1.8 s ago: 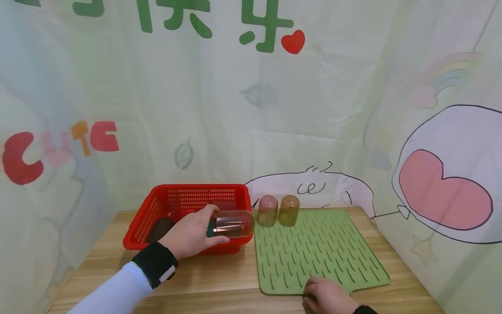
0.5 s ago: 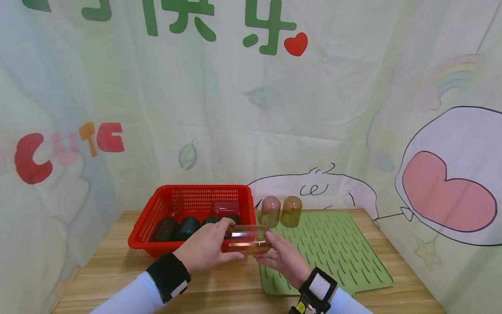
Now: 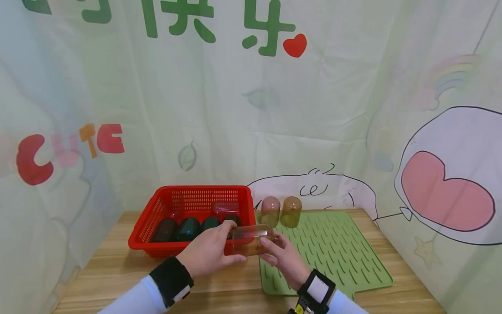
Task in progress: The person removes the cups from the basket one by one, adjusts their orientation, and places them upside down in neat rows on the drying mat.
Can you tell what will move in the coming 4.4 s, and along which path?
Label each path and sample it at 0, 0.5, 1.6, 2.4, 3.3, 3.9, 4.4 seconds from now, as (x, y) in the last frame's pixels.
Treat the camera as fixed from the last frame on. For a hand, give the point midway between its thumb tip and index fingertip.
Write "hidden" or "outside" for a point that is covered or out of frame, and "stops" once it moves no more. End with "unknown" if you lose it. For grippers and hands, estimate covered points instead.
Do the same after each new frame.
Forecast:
translucent amber cup: (253, 240) (260, 246) (272, 247) (308, 223) (319, 210) (317, 209) (313, 210)
left hand: (233, 243) (238, 249) (238, 254) (232, 255) stops
right hand: (254, 231) (257, 229) (261, 234) (297, 212) (312, 198) (310, 201) (307, 203)

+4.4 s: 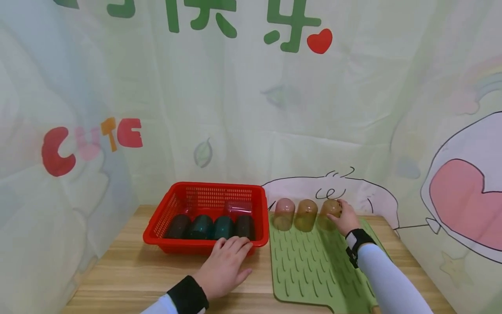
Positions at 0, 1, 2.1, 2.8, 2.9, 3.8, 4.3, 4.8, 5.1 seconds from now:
right hand: (323, 207) (321, 208) (324, 219) (313, 273) (312, 280) (310, 305) stops

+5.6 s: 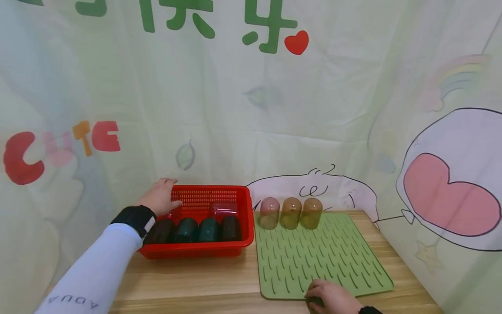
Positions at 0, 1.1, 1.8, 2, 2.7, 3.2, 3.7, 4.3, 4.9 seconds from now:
translucent pink cup: (173, 210) (173, 210) (174, 206) (174, 206) (178, 202) (185, 199) (203, 200) (221, 207) (233, 220)
left hand: (173, 191) (169, 198) (170, 200) (169, 199) (173, 195) (183, 195) (193, 199) (205, 210) (216, 224)

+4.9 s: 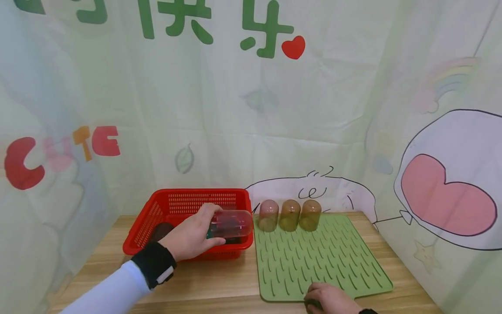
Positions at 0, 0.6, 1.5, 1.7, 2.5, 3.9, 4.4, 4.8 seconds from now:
translucent pink cup: (232, 223) (240, 235) (246, 242) (247, 242) (258, 244) (299, 233) (324, 217) (336, 212)
left hand: (215, 227) (223, 237) (230, 244) (231, 244) (235, 253) (229, 263) stops
right hand: (295, 305) (287, 289) (251, 233) (249, 236) (258, 227) (291, 218) (313, 205) (328, 200)

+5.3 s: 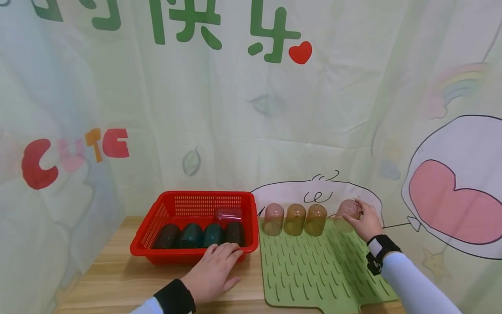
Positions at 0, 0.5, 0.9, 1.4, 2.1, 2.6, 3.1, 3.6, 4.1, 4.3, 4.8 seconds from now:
translucent pink cup: (347, 215) (343, 217) (338, 218) stops
left hand: (234, 265) (234, 265) (234, 266) (234, 266) (234, 266) (234, 265) (234, 265) (234, 264) (234, 264) (232, 261) (210, 230)
right hand: (339, 206) (336, 208) (331, 210) (330, 212) (330, 211) (328, 203) (310, 244) (304, 297) (305, 311) stops

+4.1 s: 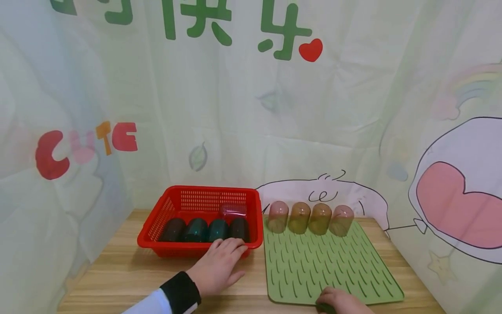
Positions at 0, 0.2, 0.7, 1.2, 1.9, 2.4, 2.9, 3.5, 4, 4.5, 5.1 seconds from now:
left hand: (238, 260) (236, 257) (215, 226) (199, 206) (195, 212) (194, 219) (196, 230) (197, 231) (197, 233) (196, 234) (195, 222)

